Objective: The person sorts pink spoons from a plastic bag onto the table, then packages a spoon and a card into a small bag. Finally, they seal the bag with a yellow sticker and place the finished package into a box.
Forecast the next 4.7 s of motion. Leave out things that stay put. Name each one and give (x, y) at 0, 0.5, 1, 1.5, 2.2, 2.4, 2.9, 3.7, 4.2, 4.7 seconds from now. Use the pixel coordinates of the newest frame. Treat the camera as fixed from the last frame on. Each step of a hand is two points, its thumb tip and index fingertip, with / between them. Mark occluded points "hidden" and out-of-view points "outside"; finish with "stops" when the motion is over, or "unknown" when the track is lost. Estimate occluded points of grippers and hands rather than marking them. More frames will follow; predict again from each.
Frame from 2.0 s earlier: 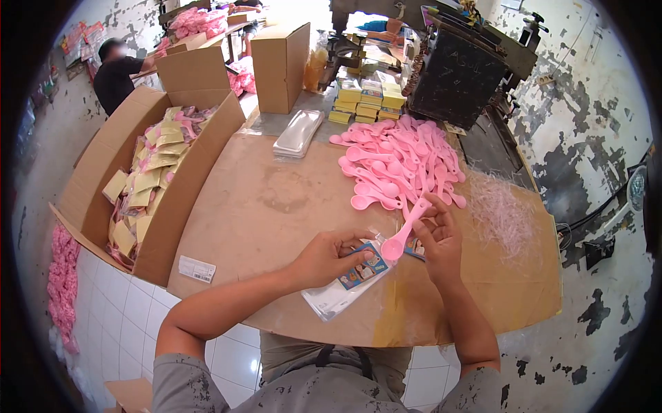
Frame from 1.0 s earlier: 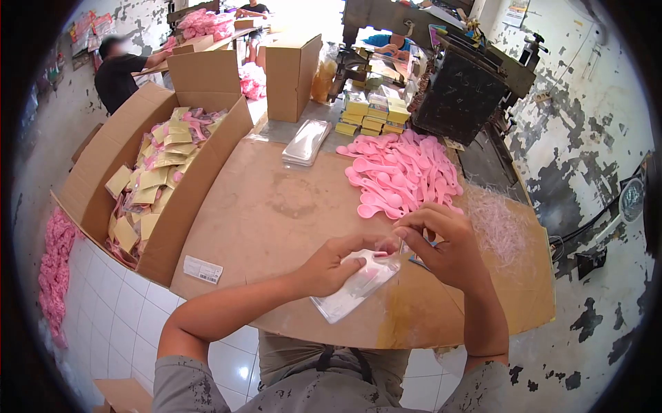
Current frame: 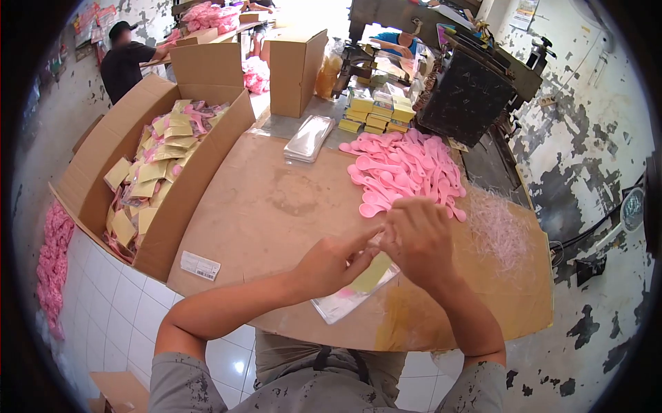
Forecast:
pink plastic spoon: (357, 287) (354, 286) (361, 291) (377, 278) (374, 287) (374, 282) (353, 201) hidden hidden hidden
clear plastic bag: (370, 268) (365, 262) (370, 266) (384, 258) (385, 264) (382, 258) (331, 163) hidden hidden hidden
blue picture card with yellow back: (370, 273) (367, 262) (371, 268) (385, 257) (385, 263) (383, 256) (339, 166) hidden hidden hidden
left hand: (372, 252)/(379, 226) (365, 237)/(376, 215) (369, 234)/(374, 217) (371, 241)/(375, 230) (370, 251)/(377, 241) (367, 246)/(374, 234) (319, 178)/(313, 157) (362, 259)/(359, 244) (357, 255)/(358, 243) (362, 252)/(361, 245)
right hand: (391, 231)/(393, 222) (524, 247)/(526, 227) (429, 239)/(427, 225) (401, 247)/(399, 236) (404, 251)/(400, 237) (400, 256)/(400, 227) (448, 232)/(451, 208) (488, 244)/(488, 237) (494, 233)/(489, 218) (454, 244)/(453, 233)

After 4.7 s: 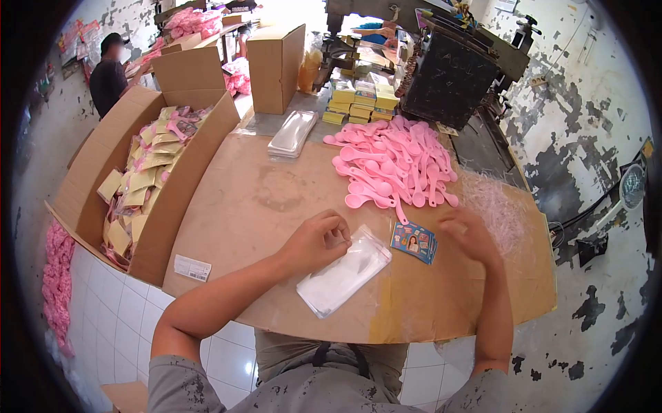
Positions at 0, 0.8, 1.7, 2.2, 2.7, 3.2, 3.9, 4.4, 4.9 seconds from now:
clear plastic bag: (344, 268) (343, 269) (343, 273) (347, 266) (340, 268) (342, 268) (342, 270) (336, 259) (336, 254)
blue picture card with yellow back: (414, 242) (427, 223) (389, 233) (359, 249) (345, 262) (345, 262) (343, 268) (338, 257) (338, 250)
pink plastic spoon: hidden hidden hidden hidden (404, 209) (404, 209) (403, 206) (402, 205) (389, 218)
left hand: (348, 244)/(346, 237) (352, 238)/(356, 230) (354, 241)/(358, 219) (355, 243)/(359, 214) (355, 245)/(362, 230) (356, 245)/(363, 235) (357, 245)/(363, 225) (349, 230)/(353, 222) (347, 226)/(351, 217)
right hand: (446, 230)/(444, 218) (442, 222)/(439, 209) (402, 228)/(395, 215) (377, 247)/(376, 236) (522, 207)/(532, 195) (504, 205)/(507, 193) (379, 248)/(369, 232) (402, 209)/(404, 194) (399, 227)/(391, 216)

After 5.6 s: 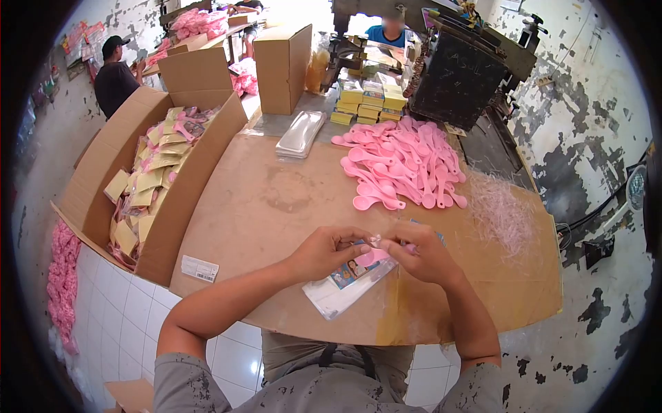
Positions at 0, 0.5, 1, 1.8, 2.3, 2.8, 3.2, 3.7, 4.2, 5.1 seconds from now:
clear plastic bag: (354, 267) (355, 272) (363, 262) (358, 272) (362, 260) (368, 259) (374, 257) (374, 261) (369, 239) hidden
blue picture card with yellow back: (352, 269) (350, 282) (371, 259) (357, 276) (363, 261) (368, 259) (374, 258) (374, 261) (370, 236) hidden
pink plastic spoon: (381, 254) (362, 275) (354, 283) (342, 293) (354, 284) (361, 285) (366, 283) (368, 287) (361, 271) hidden
clear plastic bag: hidden hidden hidden hidden (346, 285) (346, 285) (346, 285) (346, 285) (346, 285) (353, 271)
blue picture card with yellow back: (417, 246) (417, 246) (417, 246) (417, 246) (417, 246) hidden hidden hidden hidden (424, 231)
left hand: (367, 249)/(374, 238) (369, 261)/(381, 247) (367, 253)/(383, 232) (362, 249)/(370, 223) (359, 228)/(366, 211) (362, 235)/(370, 221) (361, 239)/(369, 230) (359, 240)/(368, 234) (350, 231)/(355, 222) (357, 248)/(360, 230)
right hand: (388, 247)/(383, 236) (392, 260)/(377, 244) (387, 231)/(387, 222) (393, 206)/(397, 199) (518, 224)/(522, 203) (384, 243)/(378, 227) (396, 240)/(388, 234) (394, 245)/(389, 231) (407, 240)/(402, 218) (428, 241)/(427, 228)

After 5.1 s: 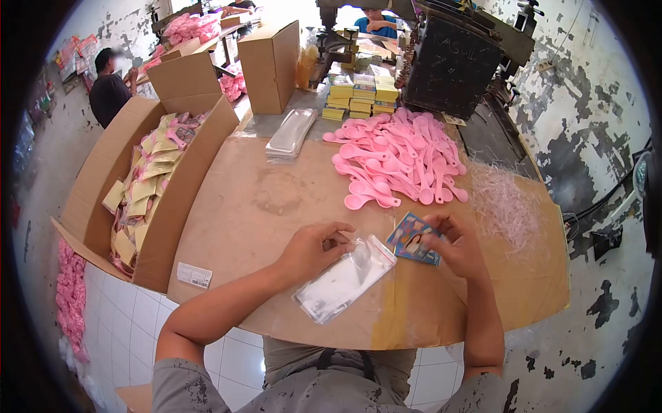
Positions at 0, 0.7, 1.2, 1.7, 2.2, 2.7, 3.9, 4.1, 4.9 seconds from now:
blue picture card with yellow back: (413, 233) (402, 239) (386, 260) (388, 256) (388, 258) (385, 255) (341, 271) stops
left hand: (348, 250)/(351, 231) (347, 240)/(348, 209) (359, 264)/(365, 231) (357, 257)/(361, 224) (358, 258)/(361, 223) (360, 266)/(368, 230) (354, 260)/(360, 230) (356, 257)/(361, 230) (354, 252)/(361, 239)
right hand: (423, 241)/(422, 227) (406, 245)/(405, 226) (392, 255)/(385, 238) (395, 252)/(392, 239) (394, 258)/(389, 243) (387, 252)/(389, 227) (442, 191)/(441, 175) (417, 199)/(414, 183) (426, 203)/(425, 189)

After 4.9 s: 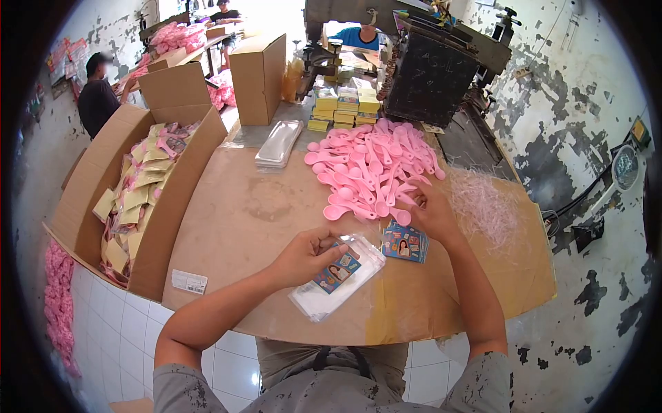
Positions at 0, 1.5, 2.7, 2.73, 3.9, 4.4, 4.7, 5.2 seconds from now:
clear plastic bag: (335, 273) (355, 268) (353, 274) (354, 272) (358, 264) (362, 264) (358, 268) (357, 260)
blue picture card with yellow back: (336, 271) (364, 276) (351, 289) (352, 286) (357, 267) (362, 268) (357, 271) (356, 262)
pink plastic spoon: (408, 199) (366, 277) (352, 265) (352, 262) (356, 245) hidden hidden hidden
left hand: (345, 252)/(351, 240) (351, 265)/(359, 226) (346, 255)/(356, 234) (345, 252)/(356, 231) (347, 248)/(353, 234) (343, 253)/(355, 242) (344, 251)/(354, 241) (343, 243)/(349, 227)
right hand: (408, 205)/(407, 193) (380, 254)/(375, 249) (419, 214)/(421, 213) (433, 215)/(432, 217) (372, 248)/(369, 241) (380, 246)/(374, 242) (375, 249)/(371, 243) (373, 260)/(369, 249)

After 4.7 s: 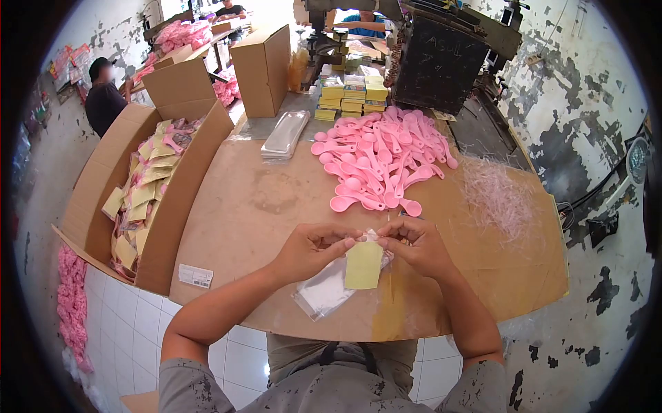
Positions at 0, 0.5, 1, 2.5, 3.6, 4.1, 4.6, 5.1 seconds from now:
clear plastic bag: (364, 262) (363, 253) (328, 199) hidden hidden hidden hidden hidden
blue picture card with yellow back: (363, 265) (362, 255) (329, 201) hidden hidden hidden hidden hidden
left hand: (349, 245)/(360, 233) (348, 236)/(355, 219) (309, 194)/(315, 193) (260, 174)/(254, 168) (279, 182)/(273, 174) (280, 182)/(273, 178) (338, 239)/(329, 224) (350, 258)/(349, 234)
right hand: (382, 242)/(378, 236) (380, 254)/(376, 242) (484, 200)/(484, 188) (434, 203)/(435, 196) (417, 230)/(427, 225) (417, 236)/(426, 224) (428, 239)/(433, 224) (424, 234)/(421, 225)

